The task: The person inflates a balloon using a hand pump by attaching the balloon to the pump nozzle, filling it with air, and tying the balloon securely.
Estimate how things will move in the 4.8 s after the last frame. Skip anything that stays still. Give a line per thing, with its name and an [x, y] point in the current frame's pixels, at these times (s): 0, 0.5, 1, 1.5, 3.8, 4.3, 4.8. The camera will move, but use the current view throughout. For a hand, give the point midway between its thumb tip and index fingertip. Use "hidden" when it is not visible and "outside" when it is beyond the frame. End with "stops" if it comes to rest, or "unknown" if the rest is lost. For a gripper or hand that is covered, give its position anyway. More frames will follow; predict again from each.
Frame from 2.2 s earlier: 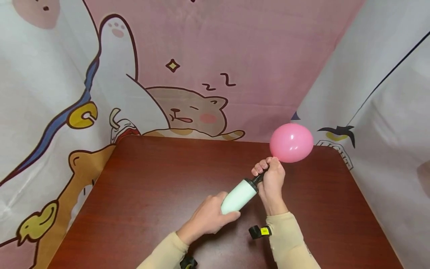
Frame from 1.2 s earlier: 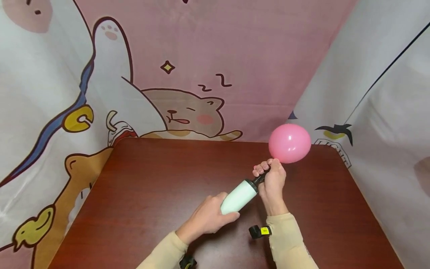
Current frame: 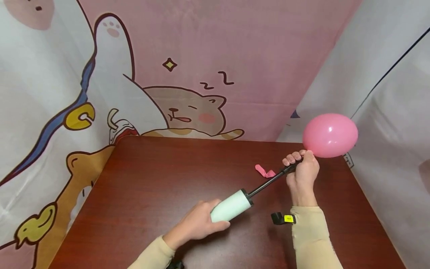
inflated pink balloon: [330, 135] [295, 142] [321, 135] [293, 139] [317, 144] [321, 143] [298, 147]
mint green hand pump: [231, 206] [240, 197] [233, 205] [240, 198] [236, 203] [238, 205] [239, 200]
left hand: [233, 219] [242, 208] [236, 216] [242, 210] [237, 216] [238, 217] [240, 214]
right hand: [307, 152] [277, 158] [299, 153] [278, 158] [295, 160] [295, 160] [282, 165]

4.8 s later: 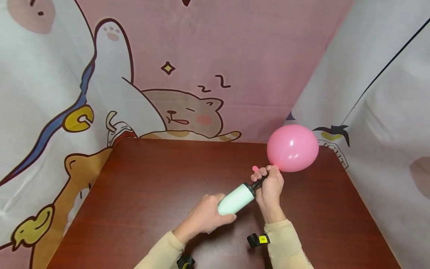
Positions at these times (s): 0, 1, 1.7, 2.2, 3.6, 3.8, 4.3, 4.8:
inflated pink balloon: [293, 148] [290, 143] [321, 138] [292, 147] [299, 147] [299, 142] [316, 141] [296, 144]
mint green hand pump: [236, 200] [235, 199] [228, 206] [234, 199] [237, 200] [237, 201] [230, 205] [237, 200]
right hand: [277, 165] [275, 164] [298, 155] [273, 164] [276, 163] [282, 160] [291, 157] [276, 163]

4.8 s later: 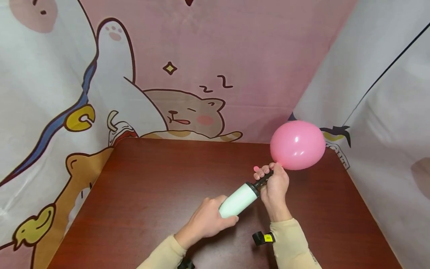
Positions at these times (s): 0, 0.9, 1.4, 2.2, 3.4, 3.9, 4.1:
inflated pink balloon: [298, 145] [293, 144] [325, 142] [293, 143] [294, 145] [324, 145] [307, 146]
mint green hand pump: [239, 201] [235, 202] [234, 208] [237, 203] [237, 204] [228, 210] [230, 205]
left hand: [239, 213] [236, 215] [236, 220] [239, 216] [238, 217] [229, 222] [231, 220]
right hand: [278, 163] [276, 165] [300, 158] [275, 165] [276, 167] [301, 161] [282, 165]

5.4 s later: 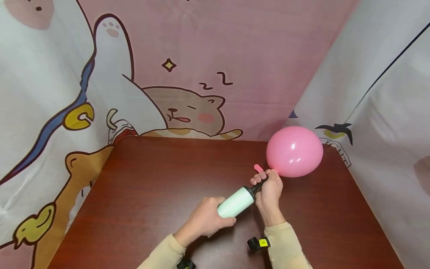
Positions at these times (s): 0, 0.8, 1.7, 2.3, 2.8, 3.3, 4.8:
inflated pink balloon: [294, 152] [330, 139] [339, 137] [309, 142] [336, 134] [321, 138] [306, 138]
mint green hand pump: [236, 203] [229, 209] [234, 207] [237, 200] [236, 203] [233, 204] [232, 204]
right hand: [275, 170] [302, 159] [308, 156] [283, 164] [305, 156] [291, 160] [282, 163]

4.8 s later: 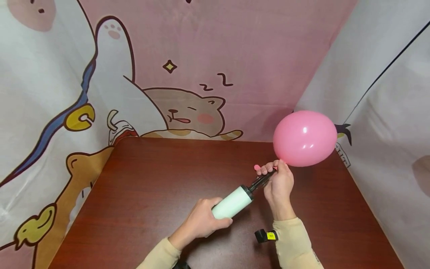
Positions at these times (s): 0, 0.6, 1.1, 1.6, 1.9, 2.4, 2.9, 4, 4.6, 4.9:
inflated pink balloon: [305, 138] [312, 135] [307, 135] [289, 140] [280, 141] [266, 145] [253, 150] [239, 155] [225, 155] [227, 154]
mint green hand pump: [232, 204] [227, 208] [214, 202] [195, 191] [187, 186] [179, 178] [176, 173] [177, 172] [174, 177] [174, 177]
left hand: [235, 216] [229, 219] [216, 212] [198, 203] [190, 197] [182, 188] [178, 183] [185, 174] [240, 188] [243, 185]
right hand: [282, 163] [289, 162] [287, 164] [277, 171] [272, 173] [265, 178] [261, 182] [255, 186] [245, 186] [243, 187]

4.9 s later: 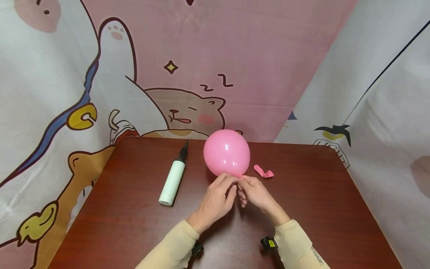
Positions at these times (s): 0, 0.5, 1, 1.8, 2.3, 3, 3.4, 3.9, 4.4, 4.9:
inflated pink balloon: [226, 154] [243, 148] [239, 150] [253, 142] [251, 141] [233, 144] [234, 138] [245, 138] [247, 141] [251, 142]
left hand: [242, 184] [244, 188] [237, 183] [230, 184] [226, 186] [225, 178] [232, 180] [236, 178] [232, 173] [235, 171]
right hand: [242, 187] [239, 184] [235, 182] [238, 168] [248, 169] [232, 175] [234, 165] [236, 164] stops

